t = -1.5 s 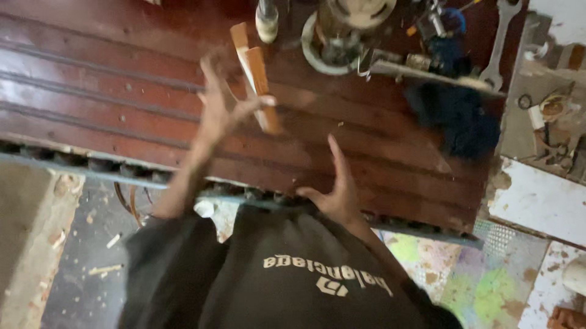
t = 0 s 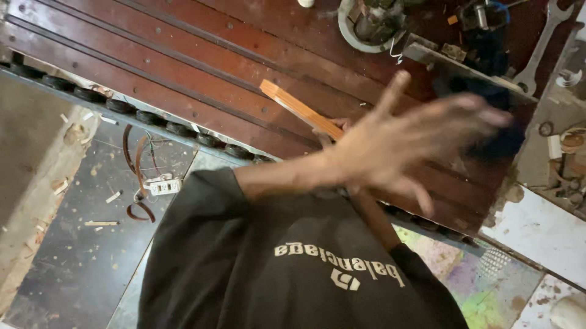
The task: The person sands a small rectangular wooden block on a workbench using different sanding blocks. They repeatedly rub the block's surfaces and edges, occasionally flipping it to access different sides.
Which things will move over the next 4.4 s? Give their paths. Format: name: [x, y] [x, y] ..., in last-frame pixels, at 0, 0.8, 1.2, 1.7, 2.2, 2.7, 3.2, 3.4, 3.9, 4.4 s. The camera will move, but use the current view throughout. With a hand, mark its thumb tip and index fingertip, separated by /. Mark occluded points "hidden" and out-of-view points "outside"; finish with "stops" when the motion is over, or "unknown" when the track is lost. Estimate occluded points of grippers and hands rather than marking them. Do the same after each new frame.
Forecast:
white wooden block with orange edge banding: [307, 114] [358, 146] [361, 233] [355, 241] [360, 244] [383, 166] [367, 156] [379, 144] [369, 156] [379, 154]
left hand: [410, 180]/[439, 118] [346, 173]/[354, 145] [305, 255]/[346, 188] [324, 214]/[334, 210] [349, 229]/[357, 201] [338, 173]/[351, 132] [339, 152]/[350, 138] [343, 151]/[353, 134] [344, 150]/[349, 137] [343, 153]/[348, 136]
right hand: [316, 126]/[331, 114] [355, 168]/[375, 144] [346, 236]/[348, 205] [339, 245]/[348, 218] [343, 245]/[343, 194] [353, 166]/[374, 129] [385, 138]/[426, 103] [317, 124]/[344, 77] [408, 131]/[447, 99] [322, 140]/[350, 70]

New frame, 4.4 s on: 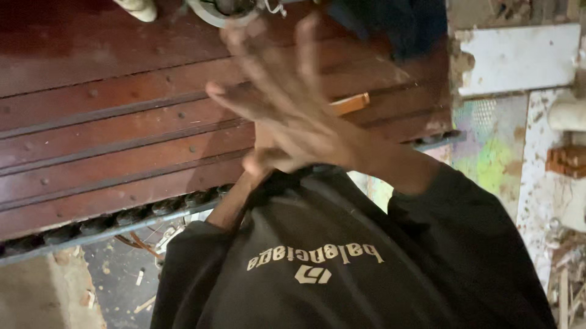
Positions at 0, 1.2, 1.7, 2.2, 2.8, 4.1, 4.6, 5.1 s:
white wooden block with orange edge banding: [333, 109] [336, 109] [332, 112] [332, 109] [329, 190] [292, 120] [279, 136] [265, 142]
left hand: [300, 130]/[295, 111] [307, 128]/[306, 116] [306, 126]/[307, 116] [298, 124]/[299, 103] [297, 182]/[306, 172] [280, 130]/[274, 109] [254, 101]/[236, 50] [362, 122]/[349, 66]
right hand: [255, 154]/[228, 78] [254, 145]/[224, 63] [354, 63]/[387, 11] [322, 125]/[317, 73] [345, 197]/[337, 168] [300, 144]/[325, 95] [289, 133]/[300, 122] [288, 145]/[293, 127]

